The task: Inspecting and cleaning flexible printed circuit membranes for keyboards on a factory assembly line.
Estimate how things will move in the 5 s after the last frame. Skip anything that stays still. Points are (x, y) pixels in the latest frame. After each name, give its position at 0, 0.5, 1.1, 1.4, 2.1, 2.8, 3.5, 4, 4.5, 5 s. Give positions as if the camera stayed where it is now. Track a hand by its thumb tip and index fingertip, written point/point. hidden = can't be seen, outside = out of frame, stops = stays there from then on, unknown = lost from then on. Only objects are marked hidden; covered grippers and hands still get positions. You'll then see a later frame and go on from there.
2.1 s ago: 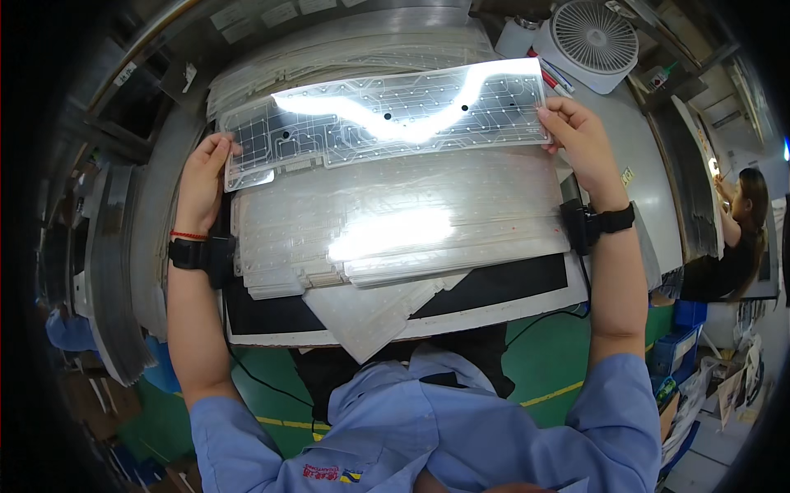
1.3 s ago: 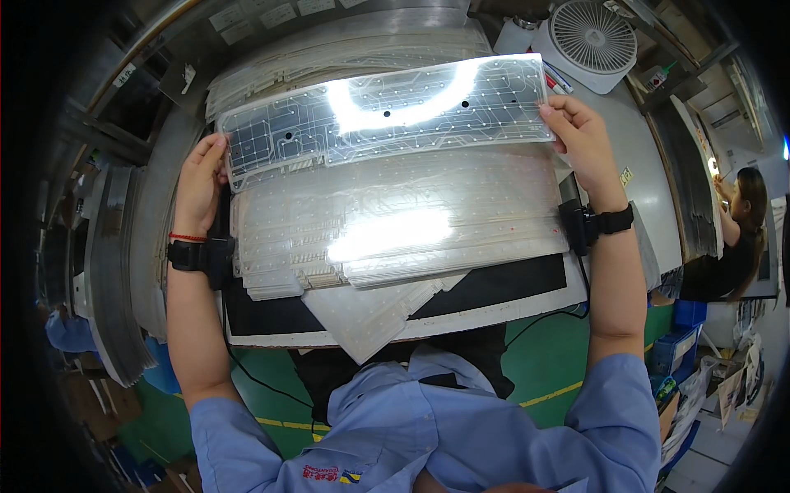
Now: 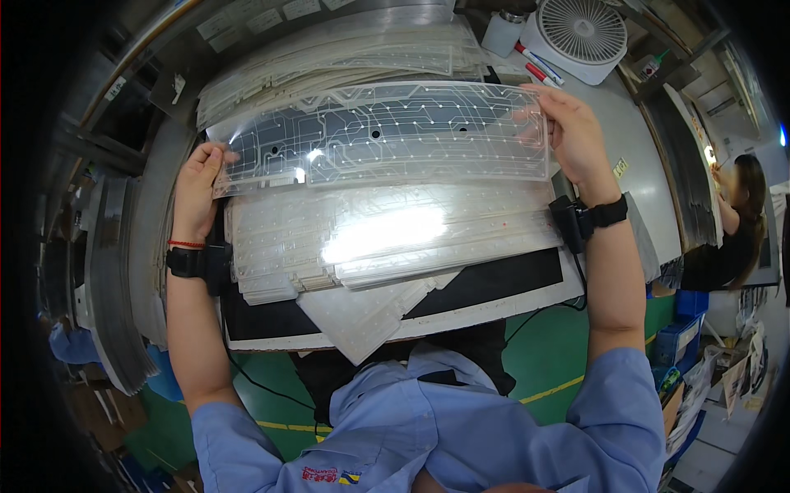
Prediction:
transparent keyboard circuit membrane: (377, 134) (373, 137) (370, 138) (372, 141) (374, 139) (373, 105) (378, 124) (373, 131) (372, 136) (374, 141)
left hand: (216, 148)/(225, 148) (218, 151)/(226, 151) (216, 151)/(225, 151) (216, 152)/(225, 152) (218, 151)/(228, 152) (200, 150)/(213, 149) (224, 160)/(234, 140) (226, 153)/(230, 141) (234, 158)/(232, 141) (238, 161)/(230, 140)
right hand: (541, 93)/(519, 87) (550, 91)/(523, 87) (540, 99)/(530, 95) (548, 93)/(529, 89) (540, 98)/(518, 98) (550, 93)/(533, 102) (539, 103)/(531, 91) (539, 104)/(530, 96) stops

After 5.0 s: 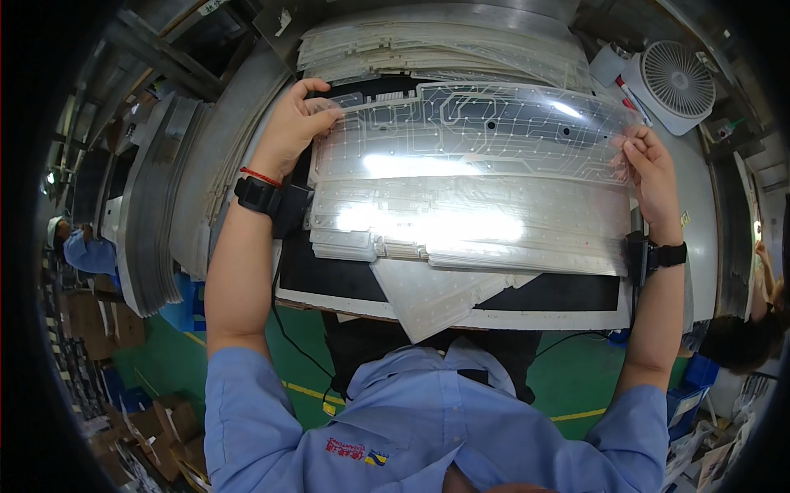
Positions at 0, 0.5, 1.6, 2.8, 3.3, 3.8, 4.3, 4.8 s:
transparent keyboard circuit membrane: (484, 131) (486, 132) (490, 133) (492, 133) (486, 132) (489, 85) (457, 45) (457, 45)
left hand: (337, 111)/(330, 89) (338, 114)/(331, 92) (335, 115)/(329, 94) (320, 94)/(334, 89) (317, 93)/(327, 98) (309, 81)/(322, 81) (291, 77)/(309, 68) (340, 117)/(343, 106)
right hand: (629, 141)/(623, 132) (630, 141)/(624, 131) (634, 140)/(627, 129) (634, 141)/(628, 124) (656, 141)/(638, 124) (636, 138)/(630, 147) (617, 149)/(610, 143) (615, 155)/(609, 156)

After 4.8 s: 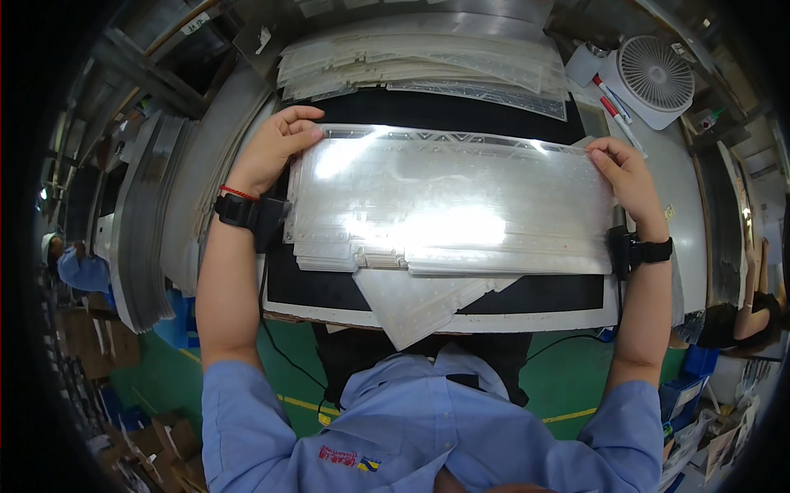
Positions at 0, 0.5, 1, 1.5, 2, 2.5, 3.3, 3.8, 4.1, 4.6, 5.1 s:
transparent keyboard circuit membrane: (452, 179) (455, 153) (462, 126) (465, 128) (464, 115) (465, 112) (470, 141) stops
left hand: (319, 132)/(323, 120) (316, 123)/(327, 126) (301, 110)/(311, 110) (296, 107)/(308, 111) (294, 105)/(301, 101) (301, 112)/(308, 107) (334, 156)/(339, 153) (350, 203)/(363, 193) (348, 205)/(361, 193) stops
right hand: (593, 153)/(587, 155) (604, 139)/(597, 142) (615, 131)/(604, 131) (620, 128)/(607, 135) (624, 130)/(615, 118) (614, 134)/(611, 117) (613, 138)/(609, 134) (614, 139)/(609, 135) (613, 139)/(608, 133) stops

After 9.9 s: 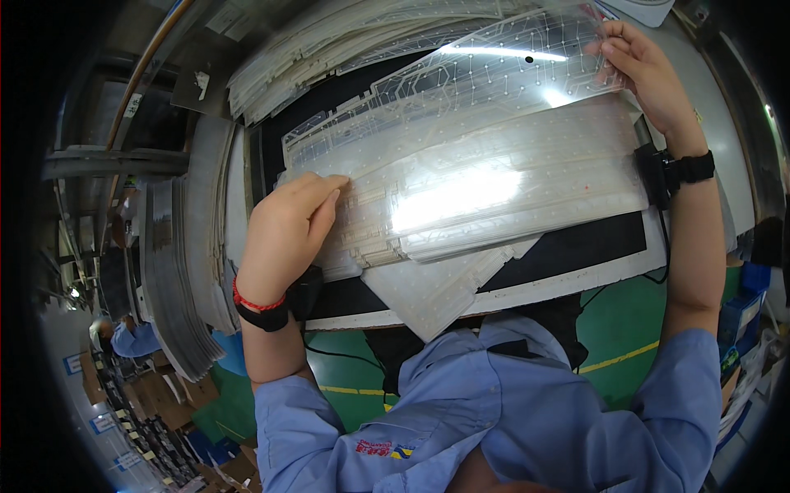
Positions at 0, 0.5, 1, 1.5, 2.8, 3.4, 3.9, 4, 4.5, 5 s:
transparent keyboard circuit membrane: (447, 97) (447, 99) (448, 97) (449, 98) (450, 105) (448, 103) (461, 88) (461, 79) (446, 70) (433, 116)
left hand: (333, 198)/(341, 185) (332, 208)/(339, 194) (331, 209)/(346, 190) (332, 210)/(346, 191) (335, 205)/(335, 182) (340, 197)/(341, 182) (259, 143)/(265, 135) (258, 134)/(267, 123) (273, 136)/(286, 138) (261, 135)/(273, 133)

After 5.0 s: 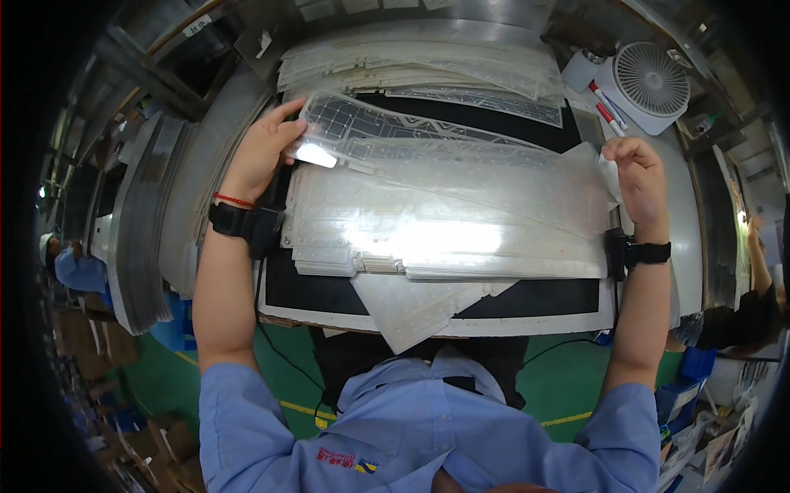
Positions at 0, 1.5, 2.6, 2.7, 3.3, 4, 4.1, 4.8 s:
transparent keyboard circuit membrane: (451, 160) (456, 179) (507, 209) (507, 208) (484, 217) (498, 219) stops
white wiping cloth: (610, 176) hidden (614, 173) (613, 172) (663, 170) (614, 64) (601, 56) (597, 57)
left hand: (299, 116)/(308, 120) (319, 129)/(323, 116) (396, 239)/(428, 213) (399, 241)/(430, 216) (420, 248)/(440, 223) (409, 254)/(435, 222) stops
right hand: (622, 166)/(619, 154) (599, 150)/(593, 150) (620, 154)/(625, 147) (616, 155)/(623, 148) (679, 134)/(668, 126) (623, 74)/(615, 58) (611, 68)/(601, 54) (608, 62)/(598, 48)

